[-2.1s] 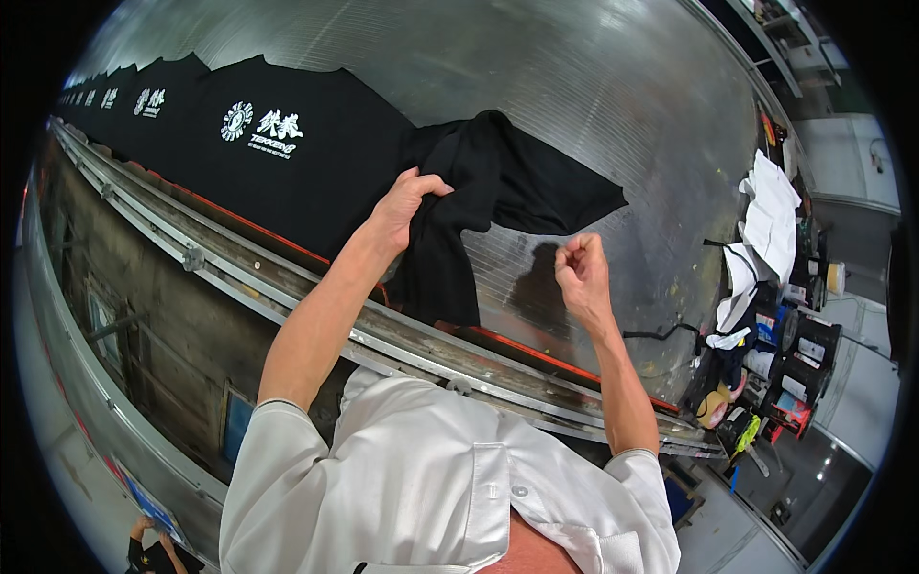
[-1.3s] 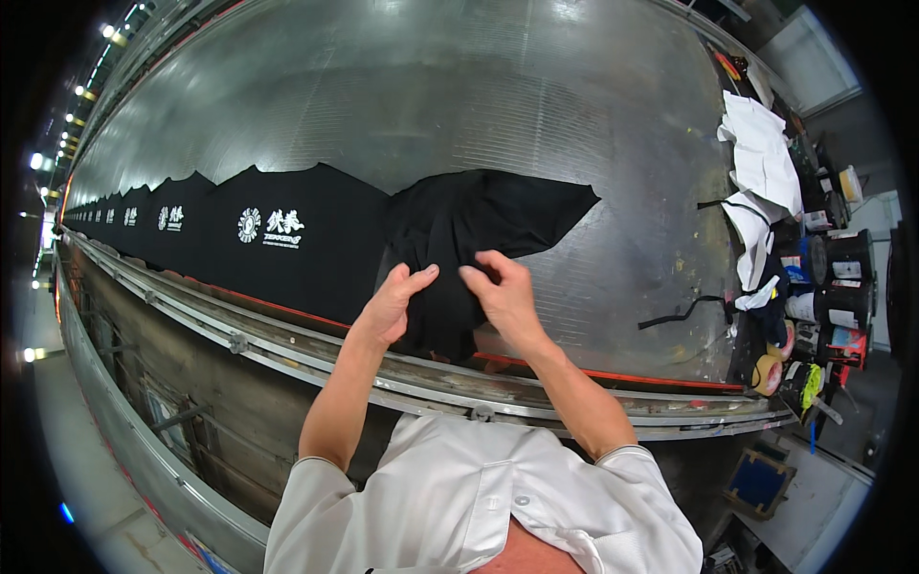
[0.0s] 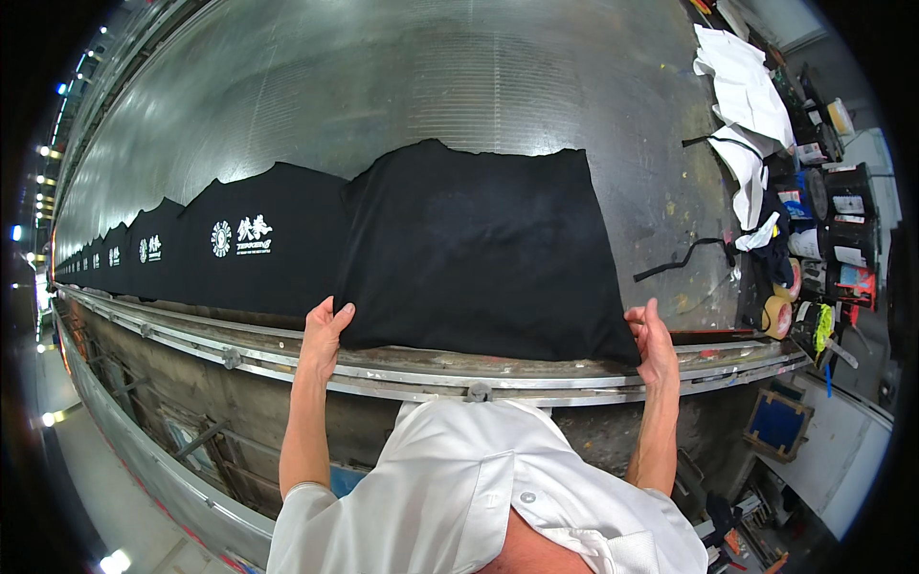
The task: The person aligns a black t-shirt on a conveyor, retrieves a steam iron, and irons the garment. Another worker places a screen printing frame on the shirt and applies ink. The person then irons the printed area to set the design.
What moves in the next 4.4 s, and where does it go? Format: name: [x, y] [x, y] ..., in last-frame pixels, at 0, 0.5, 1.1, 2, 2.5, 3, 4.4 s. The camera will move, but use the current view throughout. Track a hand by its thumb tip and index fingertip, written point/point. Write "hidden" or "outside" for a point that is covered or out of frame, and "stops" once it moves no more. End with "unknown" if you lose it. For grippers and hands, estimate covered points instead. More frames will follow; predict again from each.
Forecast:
left hand: [354, 304]/[358, 296] [340, 312]/[335, 316] [335, 324]/[324, 333] [337, 328]/[324, 337] [336, 329]/[322, 337] [334, 328]/[320, 337] [333, 179]/[325, 176]
right hand: [632, 312]/[629, 320] [650, 343]/[653, 337] [615, 216]/[629, 200] [577, 202]/[571, 188] [627, 199]/[638, 196] [638, 187]/[645, 189] [659, 199]/[668, 199]

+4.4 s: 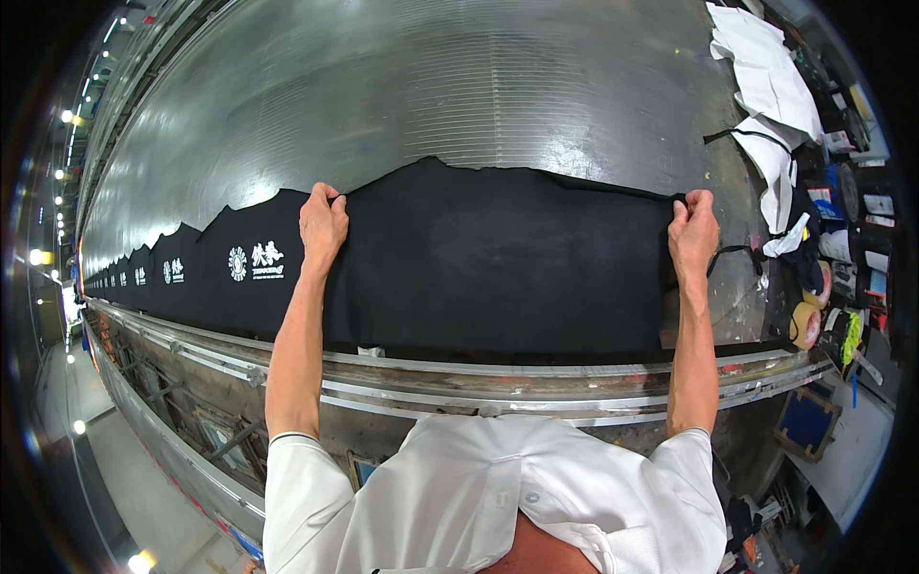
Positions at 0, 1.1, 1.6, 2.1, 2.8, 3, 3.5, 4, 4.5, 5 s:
left hand: [340, 199]/[332, 196] [476, 296]/[480, 242] [503, 293]/[506, 241] [514, 289]/[514, 234] [496, 313]/[510, 265] [456, 247]/[445, 199] [454, 260]/[439, 214] [540, 358]/[546, 329] [530, 351]/[535, 346] [533, 361]/[545, 358]
right hand: [681, 202]/[691, 202] [520, 328]/[508, 279] [562, 247]/[565, 203] [563, 236]/[571, 193] [585, 256]/[585, 215] [552, 262]/[564, 220] [615, 263]/[629, 248] [659, 263]/[663, 273] [708, 228]/[703, 236] [694, 261]/[697, 272]

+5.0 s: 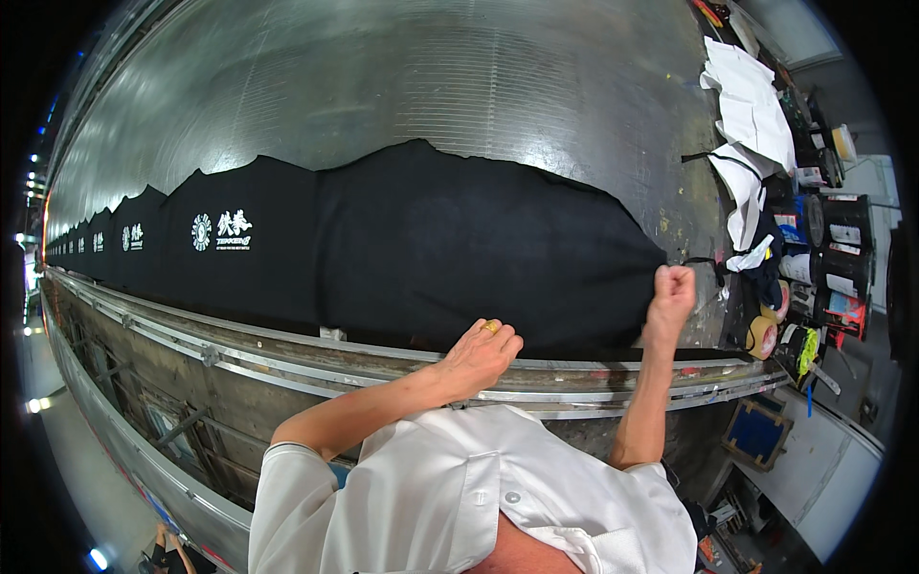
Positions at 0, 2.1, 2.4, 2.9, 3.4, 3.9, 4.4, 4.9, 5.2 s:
plain black t-shirt: [485, 250] [452, 247] [459, 242] [507, 259] stops
left hand: [500, 353]/[512, 350] [359, 230]/[345, 234] [349, 200]/[332, 191] [435, 205]/[420, 166] [464, 317]/[473, 274] [455, 228]/[449, 184] [502, 321]/[526, 284] [685, 417]/[684, 405] [699, 451]/[697, 439]
right hand: [661, 267]/[663, 277] [435, 262]/[419, 223] [523, 232]/[519, 192] [579, 199]/[587, 166] [568, 222]/[589, 189] [491, 359]/[492, 320] [551, 460]/[556, 433] [599, 443]/[593, 445] [651, 455]/[645, 453]

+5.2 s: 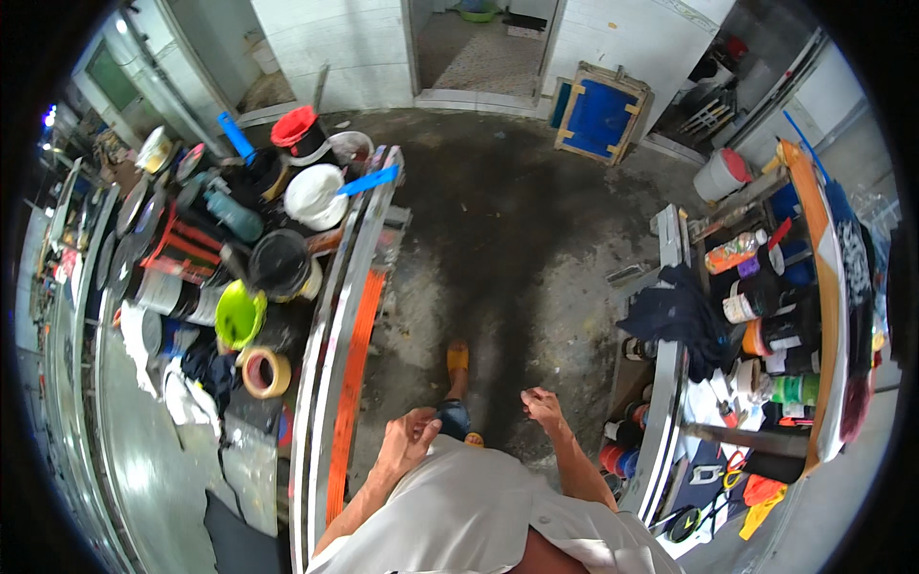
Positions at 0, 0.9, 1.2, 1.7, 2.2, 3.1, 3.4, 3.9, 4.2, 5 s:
left hand: [439, 421]/[433, 410] [471, 157]/[459, 164] [434, 92]/[429, 102] outside outside [168, 110]/[172, 118] [144, 142]/[147, 149] [110, 215]/[116, 221] [97, 270]/[104, 271] [84, 411]/[88, 413]
right hand: [523, 393]/[524, 394] [542, 159]/[548, 167] [523, 100]/[527, 105] [453, 90]/[458, 92] [318, 63]/[319, 66] [209, 147]/[213, 144] [153, 190]/[155, 195] [165, 212]/[169, 207] [136, 301]/[138, 294] [126, 357]/[128, 353]

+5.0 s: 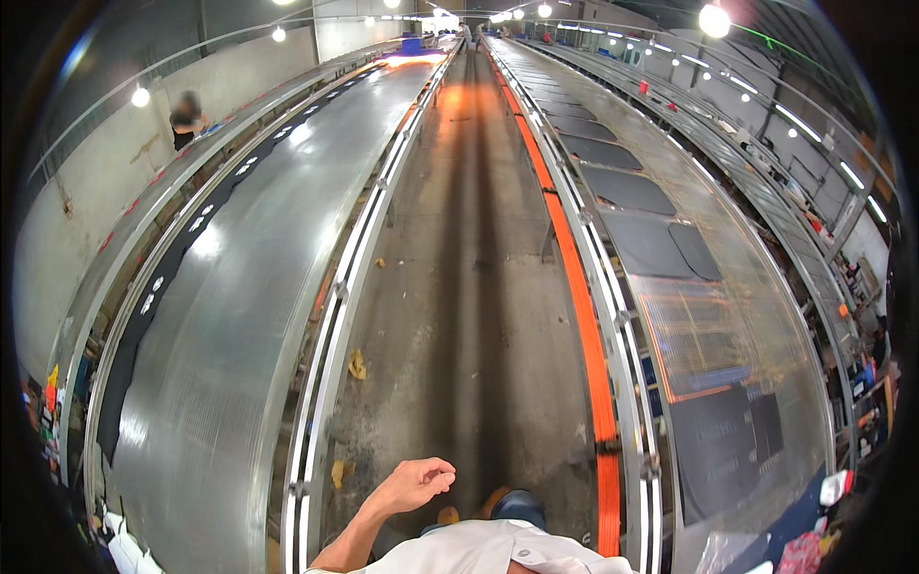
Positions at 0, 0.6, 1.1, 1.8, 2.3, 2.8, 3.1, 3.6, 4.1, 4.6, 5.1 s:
left hand: [450, 479]/[451, 475] [464, 312]/[461, 323] [456, 200]/[455, 210] [467, 129]/[465, 136] [463, 105]/[463, 109] [470, 92]/[469, 97] [470, 87]/[470, 92] [462, 77]/[462, 80] [447, 68]/[447, 69] [424, 60]/[424, 62] [412, 62]/[410, 65]
right hand: [555, 537]/[560, 541] [519, 280]/[518, 285] [534, 297]/[539, 309] [499, 154]/[500, 158] [516, 181]/[518, 185] [498, 132]/[499, 136] [495, 116]/[496, 119] [503, 132]/[505, 133] [478, 82]/[478, 83] [458, 59]/[458, 59] [433, 54]/[433, 53]

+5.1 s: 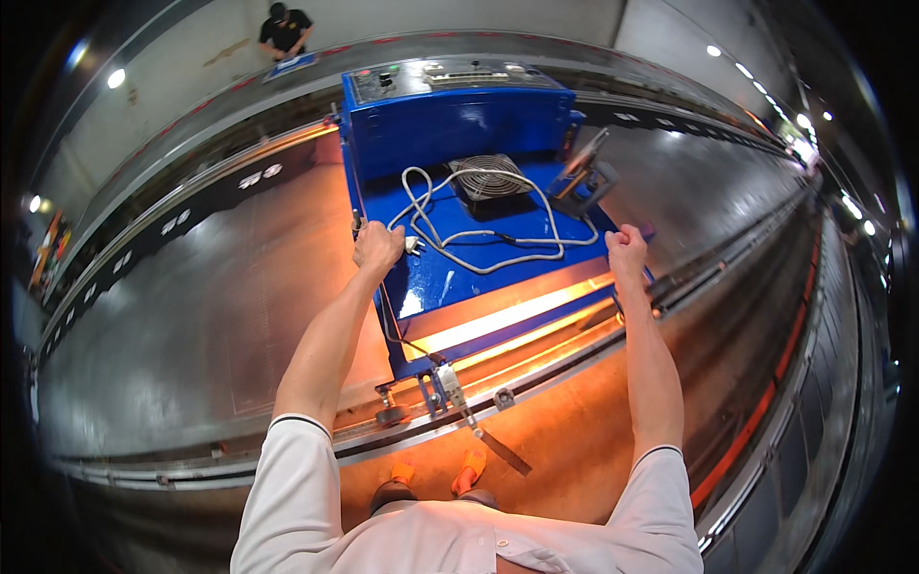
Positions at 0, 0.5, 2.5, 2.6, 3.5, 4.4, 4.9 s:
gray steam iron with white cord: [582, 179] [609, 170] [676, 163] [676, 164] [674, 171] [697, 171] [742, 205]
left hand: [402, 231]/[384, 240] [343, 203]/[337, 201] [467, 63]/[468, 60] [468, 63]/[469, 60] [465, 63]/[466, 63] [581, 226]/[571, 237] [572, 331]/[568, 342]
right hand: [607, 232]/[619, 226] [580, 194]/[584, 187] [672, 210]/[671, 208] [673, 211]/[672, 208] [679, 216]/[678, 212] [704, 186]/[696, 179] [700, 191]/[692, 186]

